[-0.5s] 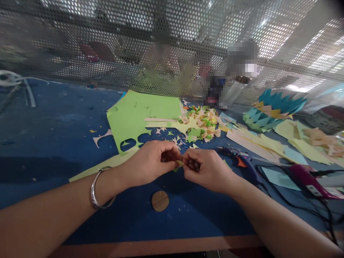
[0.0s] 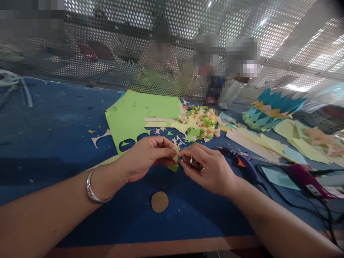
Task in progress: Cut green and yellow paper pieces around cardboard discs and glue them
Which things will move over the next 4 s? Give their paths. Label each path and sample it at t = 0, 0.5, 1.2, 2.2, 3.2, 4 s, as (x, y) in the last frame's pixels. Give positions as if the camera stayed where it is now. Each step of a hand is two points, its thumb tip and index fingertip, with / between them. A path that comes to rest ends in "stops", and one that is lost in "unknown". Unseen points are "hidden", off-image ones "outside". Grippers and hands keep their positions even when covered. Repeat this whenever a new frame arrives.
left hand: (181, 152)/(177, 153) (185, 156)/(180, 159) (185, 158)/(179, 158) (181, 162)/(180, 163) (183, 160)/(177, 169) (174, 161)/(174, 161)
right hand: (185, 163)/(179, 159) (186, 162)/(186, 162) (185, 157)/(184, 153) (185, 160)/(185, 162) (186, 159)/(187, 162) (190, 158)/(189, 160)

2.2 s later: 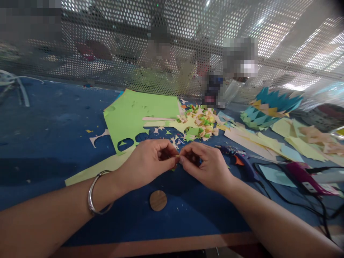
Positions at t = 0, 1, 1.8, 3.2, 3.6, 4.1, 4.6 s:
left hand: (179, 160)/(178, 162) (181, 159)/(176, 168) (172, 160)/(172, 160) (178, 154)/(169, 149) (182, 155)/(173, 150) (179, 155)/(172, 145) (181, 154)/(171, 149)

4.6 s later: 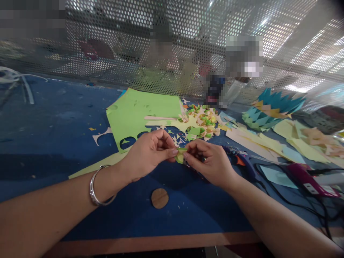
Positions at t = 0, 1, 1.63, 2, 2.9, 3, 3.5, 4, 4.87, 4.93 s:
small green and yellow paper piece: (181, 155) (182, 153) (178, 154) (179, 159) (180, 155) (179, 153) (179, 151) (183, 156) (188, 159) (189, 159)
blue hot glue gun: (241, 158) (241, 158) (241, 158) (241, 158) (241, 158) (241, 158) (246, 160) (295, 176) (245, 178) (243, 179)
left hand: (183, 152)/(173, 148) (186, 154)/(174, 144) (180, 154)/(171, 150) (181, 159)/(176, 153) (182, 154)/(183, 149) (181, 153)/(182, 148) (180, 153)/(181, 147) (184, 156)/(183, 150) (188, 163)/(187, 154) (189, 163)/(188, 155)
right hand: (185, 155)/(186, 156) (188, 155)/(188, 153) (186, 161)/(181, 155) (187, 164)/(182, 161) (211, 147)/(214, 150) (228, 153)/(232, 155) (246, 168)/(252, 167) (296, 172)/(274, 171) (228, 187)/(230, 198) (226, 188)/(230, 200)

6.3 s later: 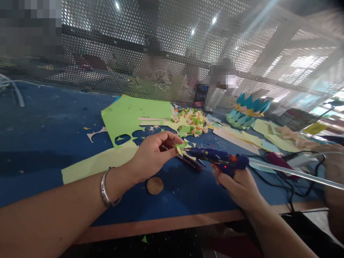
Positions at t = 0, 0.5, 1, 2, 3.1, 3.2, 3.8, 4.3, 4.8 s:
small green and yellow paper piece: (182, 148) (180, 145) (178, 149) (174, 148) (176, 145) stops
blue hot glue gun: (221, 159) (225, 157) (232, 151) hidden (231, 156) stops
left hand: (182, 150)/(181, 145) (184, 147)/(180, 139) (180, 153)/(180, 150) (176, 150)/(176, 146) (178, 145)/(175, 146) (179, 145)/(175, 145) (179, 142)/(176, 139) stops
right hand: (216, 173)/(217, 180) (218, 172)/(222, 180) (234, 155)/(239, 166) (181, 150)/(182, 153) (181, 148)/(181, 152) (182, 147)/(181, 152) (179, 149)/(178, 150) stops

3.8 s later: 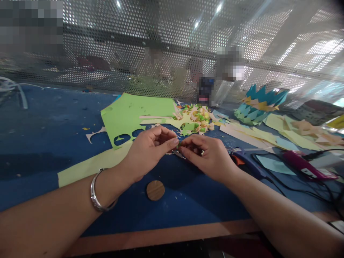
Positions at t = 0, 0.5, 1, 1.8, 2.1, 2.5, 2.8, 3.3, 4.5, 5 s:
blue hot glue gun: (243, 159) (243, 159) (243, 159) (243, 159) (243, 159) (243, 159) (243, 159) (243, 159) (243, 159) (262, 150)
left hand: (180, 142)/(178, 139) (180, 143)/(178, 138) (181, 143)/(178, 139) (180, 144)/(177, 140) (177, 142)/(175, 139) (175, 143)/(175, 141) (176, 144)/(174, 139) (178, 148)/(173, 135) (172, 139)/(168, 131) (172, 139)/(167, 130)
right hand: (181, 150)/(181, 151) (182, 148)/(181, 151) (182, 148)/(180, 152) (181, 150)/(179, 152) (181, 149)/(180, 151) (183, 149)/(180, 151) (183, 148)/(181, 151) (186, 146)/(186, 150) (246, 165)/(249, 164) (262, 154)/(264, 161)

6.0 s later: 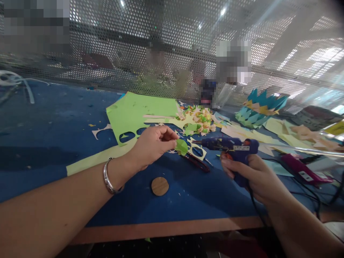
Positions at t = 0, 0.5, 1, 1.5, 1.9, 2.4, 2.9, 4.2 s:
small green and yellow paper piece: (182, 147) (182, 152) (183, 154) (182, 154) (182, 155) (182, 151) (183, 145) (184, 144)
blue hot glue gun: (232, 149) (222, 155) (221, 157) (222, 157) (224, 157) (235, 146) hidden (234, 147)
left hand: (178, 144)/(178, 140) (180, 149)/(182, 147) (180, 149)/(182, 149) (179, 150)/(182, 150) (179, 151)/(183, 151) (180, 148)/(182, 146) (179, 142)/(178, 141) (185, 144)/(183, 147)
right hand: (222, 159)/(232, 173) (213, 165)/(210, 167) (213, 166)/(211, 170) (214, 165)/(217, 174) (216, 165)/(219, 174) (225, 153)/(237, 170) unknown

